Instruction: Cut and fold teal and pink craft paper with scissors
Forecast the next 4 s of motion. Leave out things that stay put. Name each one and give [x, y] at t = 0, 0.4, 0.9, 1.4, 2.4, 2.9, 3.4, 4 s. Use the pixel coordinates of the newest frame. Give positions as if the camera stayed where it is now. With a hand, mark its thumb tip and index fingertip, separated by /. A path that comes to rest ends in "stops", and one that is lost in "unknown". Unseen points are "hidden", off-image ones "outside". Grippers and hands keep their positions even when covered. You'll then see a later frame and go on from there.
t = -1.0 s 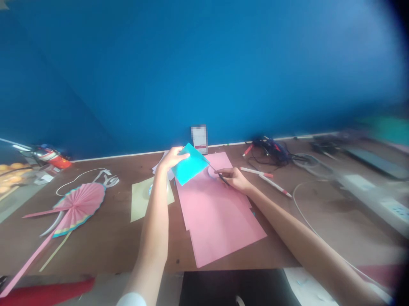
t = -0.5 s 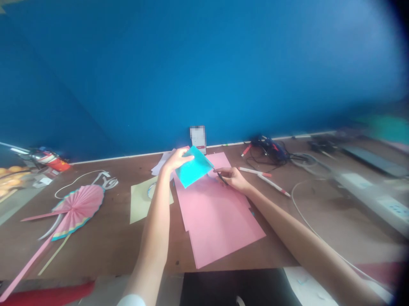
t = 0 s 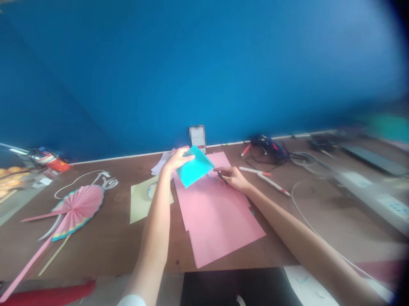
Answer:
teal paper square: [194, 167] [194, 168] [194, 167] [198, 172] [198, 172] [201, 173] stops
left hand: [196, 156]/[196, 153] [195, 157]/[196, 154] [195, 157]/[196, 156] [201, 161]/[202, 158] [202, 159]/[203, 160] [205, 161]/[206, 161] unknown

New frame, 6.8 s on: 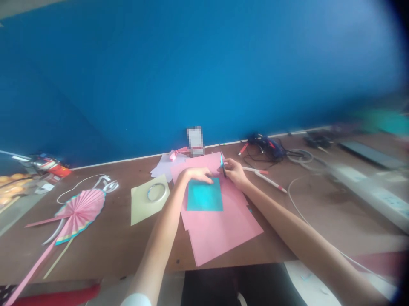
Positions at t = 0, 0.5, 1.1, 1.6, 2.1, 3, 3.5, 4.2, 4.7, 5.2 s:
teal paper strip: [222, 159] [216, 161] [216, 160] [218, 152] [211, 159] [214, 156] [212, 158] [216, 169] [210, 153] [213, 156]
left hand: [213, 182]/[211, 182] [219, 169]/[219, 168] [219, 169]/[219, 169] [216, 160]/[215, 162] [209, 154]/[211, 158] [219, 160]/[223, 160] [214, 154]/[212, 149] [215, 171]/[215, 172] [211, 152]/[209, 151] [213, 156]/[213, 155]

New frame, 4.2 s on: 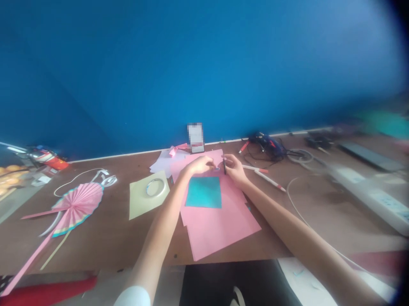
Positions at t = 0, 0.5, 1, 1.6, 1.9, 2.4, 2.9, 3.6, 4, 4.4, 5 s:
teal paper strip: [215, 166] [210, 149] [214, 153] [214, 153] [215, 153] [215, 155] [214, 155] [212, 156] [212, 156] [213, 156] [207, 162]
left hand: [215, 168]/[215, 169] [211, 149]/[210, 148] [214, 152]/[213, 151] [215, 153]/[213, 153] [215, 153]/[213, 153] [215, 152]/[213, 153] [214, 152]/[212, 152] [211, 151]/[209, 151] [211, 150]/[210, 150] [212, 150]/[210, 151] [205, 153]/[204, 153]
right hand: [221, 165]/[223, 158] [220, 164]/[220, 159] [218, 166]/[218, 161] [220, 167]/[218, 161] [220, 167]/[218, 161] [219, 166]/[217, 161] [219, 167]/[217, 161] [218, 168]/[216, 162] [218, 168]/[216, 162] [218, 167]/[216, 162] [221, 164]/[220, 159]

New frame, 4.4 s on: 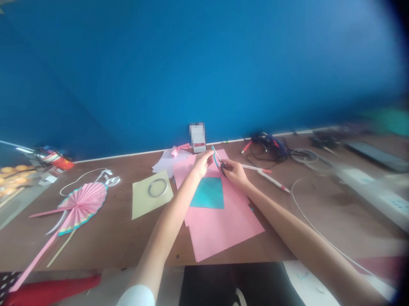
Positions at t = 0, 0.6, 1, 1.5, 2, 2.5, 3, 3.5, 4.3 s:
teal paper strip: [215, 156] [209, 162] [204, 164] [205, 170] stops
thin teal paper sliver: hidden hidden hidden [199, 167] [196, 166] [195, 158] [197, 162] stops
left hand: [214, 151]/[212, 151] [207, 153]/[206, 153] [204, 157]/[203, 158] [205, 160]/[204, 160] [198, 168]/[198, 166] [194, 164]/[195, 165] [199, 166]/[199, 167] [198, 168]/[200, 170] [195, 165]/[197, 168]

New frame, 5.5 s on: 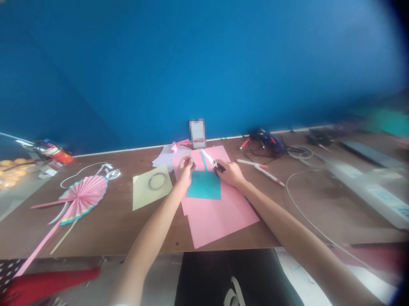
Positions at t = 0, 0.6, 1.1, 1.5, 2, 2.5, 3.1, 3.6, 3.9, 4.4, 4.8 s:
left hand: [193, 160]/[191, 159] [194, 160]/[194, 159] [200, 165]/[200, 160] [196, 170]/[197, 164] [197, 172]/[199, 168] [191, 169]/[194, 169] [187, 170]/[190, 167] [200, 174]/[200, 169] [199, 174]/[199, 170] [196, 173]/[200, 164] [195, 173]/[200, 166]

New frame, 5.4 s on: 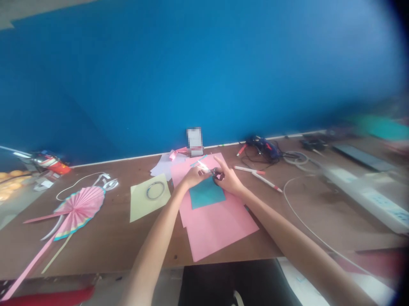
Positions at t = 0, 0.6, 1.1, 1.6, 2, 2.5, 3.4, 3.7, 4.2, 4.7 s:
teal paper square: [206, 191] [206, 185] [205, 179] [205, 180] stops
black-handled scissors: [212, 172] [225, 173] [235, 173] [232, 175] stops
left hand: [210, 175]/[208, 175] [206, 171]/[205, 171] [201, 166]/[202, 165] [200, 165]/[201, 166] [202, 167]/[203, 166] [204, 171]/[204, 170] stops
right hand: [217, 180]/[214, 158] [224, 179]/[221, 174] [233, 177]/[229, 172] [233, 180]/[228, 177] [232, 182]/[227, 180] [234, 182]/[228, 180] stops

